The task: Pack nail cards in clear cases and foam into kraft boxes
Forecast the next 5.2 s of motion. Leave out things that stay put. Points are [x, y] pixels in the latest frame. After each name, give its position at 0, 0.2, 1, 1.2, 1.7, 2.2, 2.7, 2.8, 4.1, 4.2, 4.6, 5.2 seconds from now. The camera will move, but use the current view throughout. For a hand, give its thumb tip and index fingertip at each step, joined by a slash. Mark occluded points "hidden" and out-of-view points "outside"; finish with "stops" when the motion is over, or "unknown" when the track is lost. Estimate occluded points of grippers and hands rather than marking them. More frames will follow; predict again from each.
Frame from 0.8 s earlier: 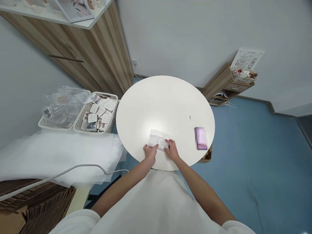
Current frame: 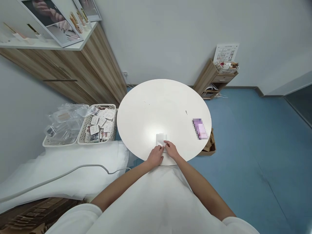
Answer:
white foam-wrapped packet: [161, 141] [161, 141] [162, 142] [161, 146] [162, 145] [162, 144] [161, 143] [161, 142] [138, 133] [132, 130] [127, 125] [127, 125]
left hand: [163, 158]/[166, 151] [163, 161]/[166, 152] [161, 156]/[165, 144] [158, 159]/[163, 150] [158, 148]/[157, 145] [158, 150]/[155, 145] [160, 149]/[156, 142] [160, 148]/[156, 142] [136, 140]/[132, 135] [130, 138]/[126, 133] [126, 134]/[122, 128] [131, 150]/[130, 146]
right hand: [166, 147]/[164, 142] [165, 146]/[164, 142] [165, 152]/[161, 143] [165, 157]/[160, 149] [165, 144]/[165, 140] [171, 152]/[174, 146] [166, 148]/[166, 143] [166, 147]/[166, 142] [139, 137]/[141, 134] [133, 134]/[135, 131] [126, 130]/[129, 126] [141, 148]/[143, 144]

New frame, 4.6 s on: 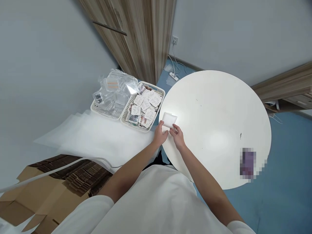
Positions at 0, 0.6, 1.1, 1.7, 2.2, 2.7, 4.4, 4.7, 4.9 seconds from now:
kraft cardboard mailer box: [37, 205] [37, 205] [37, 205] [37, 205] [49, 205] [52, 199] outside [35, 230] [47, 214]
left hand: [167, 131]/[164, 122] [169, 154]/[168, 148] [161, 189]/[158, 180] [79, 231]/[76, 220] [72, 231]/[65, 221] [76, 231]/[67, 220] outside outside outside
right hand: [170, 131]/[173, 124] [180, 158]/[180, 151] [184, 173]/[182, 169] [120, 197]/[117, 188] [82, 206]/[79, 196] [87, 199]/[88, 191] outside/[42, 222] outside/[64, 208] [65, 227]/[69, 209]

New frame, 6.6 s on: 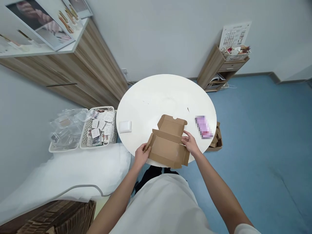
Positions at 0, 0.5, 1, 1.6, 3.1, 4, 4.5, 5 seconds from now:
kraft cardboard mailer box: [168, 142] [168, 135] [168, 132] [168, 133] [161, 136] [159, 135] stops
left hand: [151, 148]/[150, 146] [157, 159]/[156, 139] [163, 152]/[165, 129] [166, 149]/[166, 133] [149, 148]/[145, 143] [148, 144]/[148, 143] [147, 146]/[149, 145] [154, 157]/[149, 136]
right hand: [182, 141]/[183, 132] [180, 134]/[181, 132] [179, 131]/[180, 128] [176, 148]/[173, 131] [171, 150]/[165, 133] [168, 152]/[162, 135] stops

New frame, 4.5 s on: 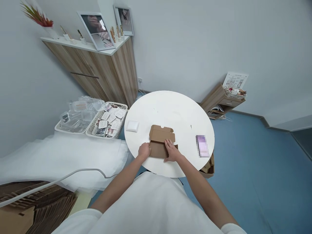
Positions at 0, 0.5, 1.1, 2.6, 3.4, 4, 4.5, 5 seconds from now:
kraft cardboard mailer box: [161, 142] [161, 143] [162, 142] [165, 142] [167, 143] [169, 140] [170, 139] [171, 138]
left hand: [149, 149]/[150, 149] [153, 161]/[153, 140] [154, 161]/[154, 140] [158, 160]/[153, 141] [159, 157]/[155, 147] [162, 152]/[158, 144] [163, 152]/[159, 144] [165, 151]/[159, 143]
right hand: [164, 163]/[165, 141] [165, 163]/[164, 142] [171, 154]/[175, 147] [174, 154]/[174, 153] [172, 154]/[177, 149] [181, 152]/[180, 149] [181, 151]/[180, 145] [180, 148]/[182, 146]

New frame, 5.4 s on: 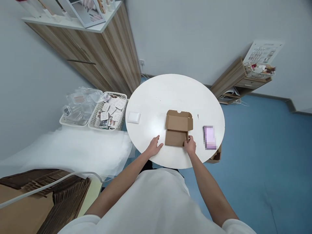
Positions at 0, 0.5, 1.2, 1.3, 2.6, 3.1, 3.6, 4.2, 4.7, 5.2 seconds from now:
white foam-wrapped packet: [134, 118] [134, 118] [134, 121] [135, 122] [182, 143] [186, 143] [197, 144] [197, 144] [197, 144] hidden
kraft cardboard mailer box: [178, 129] [179, 127] [177, 129] [177, 129] [177, 129] [177, 129] [177, 129] [176, 128] [177, 140] [177, 141]
left hand: [162, 144]/[159, 136] [138, 131]/[137, 126] [134, 127]/[133, 121] [135, 127]/[135, 122] [171, 153]/[173, 143] [170, 148]/[173, 144] [167, 131]/[164, 126] [165, 127]/[165, 123] [164, 139]/[165, 132] [170, 145]/[165, 136]
right hand: [186, 142]/[187, 138] [179, 135]/[189, 133] [136, 129]/[139, 124] [139, 131]/[141, 125] [178, 150]/[176, 144] [177, 149]/[175, 145] [190, 136]/[190, 131] [188, 122]/[185, 121] [189, 141]/[186, 133] [191, 151]/[188, 137]

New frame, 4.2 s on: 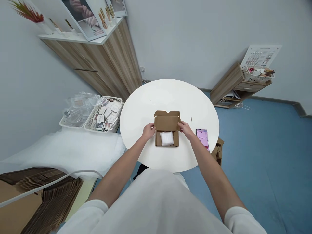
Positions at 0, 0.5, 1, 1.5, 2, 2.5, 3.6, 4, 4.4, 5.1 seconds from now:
kraft cardboard mailer box: [167, 131] [167, 142] [167, 144] [165, 145] [165, 145] [165, 146] [165, 143] [165, 143] stops
left hand: [156, 129]/[157, 125] [154, 141]/[156, 134] [159, 147]/[156, 138] [156, 150]/[153, 142] [155, 154]/[155, 143] [158, 148]/[156, 138] [156, 144]/[156, 137] [155, 140]/[154, 137] [155, 142]/[155, 139] [156, 152]/[155, 146]
right hand: [178, 124]/[176, 124] [179, 143]/[177, 135] [181, 153]/[178, 140] [174, 153]/[178, 147] [174, 159]/[174, 148] [176, 150]/[177, 142] [178, 145]/[175, 139] [177, 142]/[176, 139] [176, 144]/[176, 140] [175, 154]/[175, 151]

